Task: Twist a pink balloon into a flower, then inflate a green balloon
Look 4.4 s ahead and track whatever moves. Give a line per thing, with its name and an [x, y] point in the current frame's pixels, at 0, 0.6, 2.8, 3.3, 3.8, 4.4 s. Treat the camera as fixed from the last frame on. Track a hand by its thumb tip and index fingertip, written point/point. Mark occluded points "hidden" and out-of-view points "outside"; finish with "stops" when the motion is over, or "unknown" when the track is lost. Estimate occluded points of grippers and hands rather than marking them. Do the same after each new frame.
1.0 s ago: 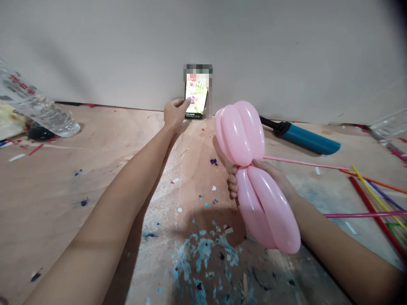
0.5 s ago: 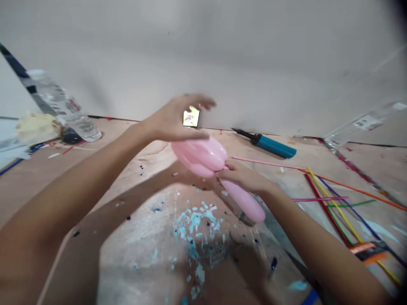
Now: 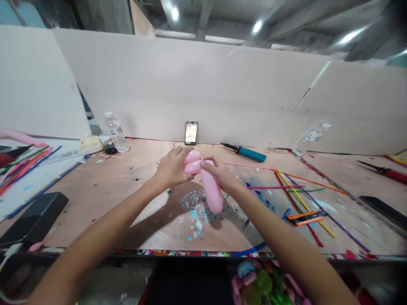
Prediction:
pink twisted balloon: [205, 175] [191, 179] [192, 172] [196, 166] [181, 163] [187, 175]
left hand: [191, 173]/[193, 150] [184, 177]/[183, 160] unknown
right hand: [201, 162]/[202, 161] [196, 170]/[192, 167] [194, 174]/[192, 169] [193, 177]/[192, 172] [188, 181]/[198, 163] [186, 184]/[196, 164]

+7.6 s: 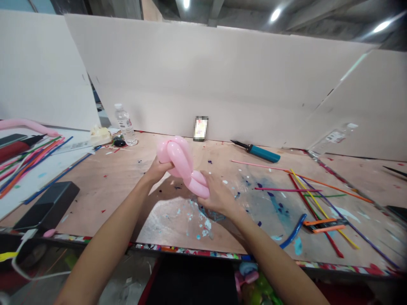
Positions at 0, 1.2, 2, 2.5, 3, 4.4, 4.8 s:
pink twisted balloon: [182, 165] [182, 171] [201, 176] [194, 161] [185, 159] [193, 165] [188, 164]
left hand: [177, 165]/[177, 160] [173, 156]/[174, 159] unknown
right hand: [200, 195]/[200, 173] [210, 184]/[211, 180] [218, 166]/[215, 162] [224, 162]/[222, 161] [216, 181]/[219, 169] [195, 187]/[198, 172] [200, 183]/[196, 179]

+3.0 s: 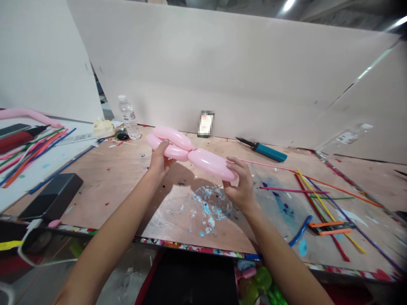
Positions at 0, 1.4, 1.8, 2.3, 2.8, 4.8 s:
pink twisted balloon: [190, 154] [199, 161] [194, 160] [190, 153] [200, 170] [210, 160]
right hand: [222, 178]/[226, 166] [200, 183]/[203, 169] [205, 179]/[201, 175] [212, 172]/[204, 177] [209, 181]/[207, 173] [216, 150]/[215, 146]

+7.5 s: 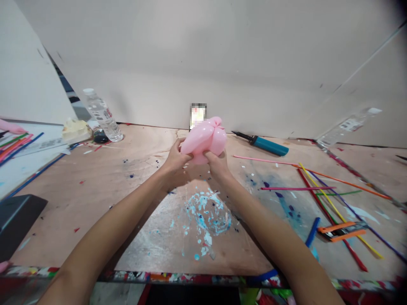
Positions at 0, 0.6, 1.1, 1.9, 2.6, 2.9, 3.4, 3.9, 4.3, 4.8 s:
pink twisted balloon: [205, 140] [215, 141] [212, 140] [199, 151] [196, 154] [198, 150] [201, 152] [170, 136] [187, 154] [193, 174]
left hand: [195, 157]/[191, 141] [212, 159]/[192, 132] [196, 152]/[190, 136] [195, 156]/[195, 135] [190, 149]/[194, 141] [196, 155]/[195, 128] [184, 139]/[194, 142] [148, 116]/[152, 115] [172, 129]/[175, 122] [178, 153]/[176, 143]

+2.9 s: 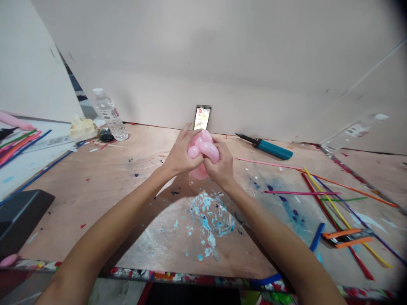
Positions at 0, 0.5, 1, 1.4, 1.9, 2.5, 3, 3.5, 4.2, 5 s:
pink twisted balloon: [204, 151] [207, 154] [177, 136] [195, 155] [200, 175] [182, 164] [187, 169] [196, 178] [193, 182] [202, 167]
left hand: [203, 156]/[202, 129] [191, 140]/[200, 143] [157, 116]/[160, 115] [181, 129]/[183, 123] [187, 154]/[184, 143] [174, 151]/[176, 151] [171, 166]/[182, 160] [183, 187]/[190, 169] unknown
right hand: [204, 157]/[206, 144] [223, 143]/[216, 141] [210, 165]/[207, 146] [244, 139]/[215, 149] [209, 192]/[197, 187] [207, 186]/[208, 180] [202, 212]/[211, 170] [239, 165]/[243, 162] [258, 156]/[246, 161] [250, 168]/[241, 155]

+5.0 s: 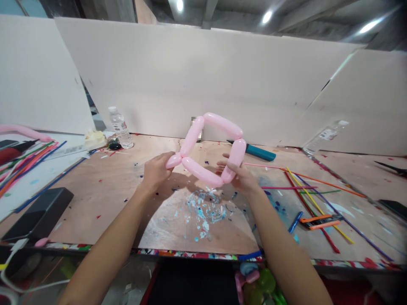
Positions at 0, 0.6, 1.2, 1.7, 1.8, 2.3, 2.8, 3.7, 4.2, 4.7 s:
pink twisted balloon: [196, 164] [193, 155] [202, 163] [201, 163] [201, 163] [201, 163] [201, 163] [201, 165] [206, 162] [212, 152]
left hand: [176, 165]/[176, 155] [189, 170]/[186, 161] [197, 185]/[199, 175] [199, 186]/[200, 178] [199, 186]/[200, 177] [199, 187]/[200, 177] [198, 187]/[200, 179] [198, 188]/[199, 178] [193, 182]/[201, 173] [182, 166]/[184, 156]
right hand: [230, 162]/[226, 155] [244, 154]/[223, 157] [217, 172]/[214, 165] [219, 174]/[220, 161] [218, 172]/[218, 162] [219, 174]/[217, 163] [217, 176]/[218, 164] [216, 178]/[220, 167] [221, 176]/[225, 163] [219, 176]/[226, 164]

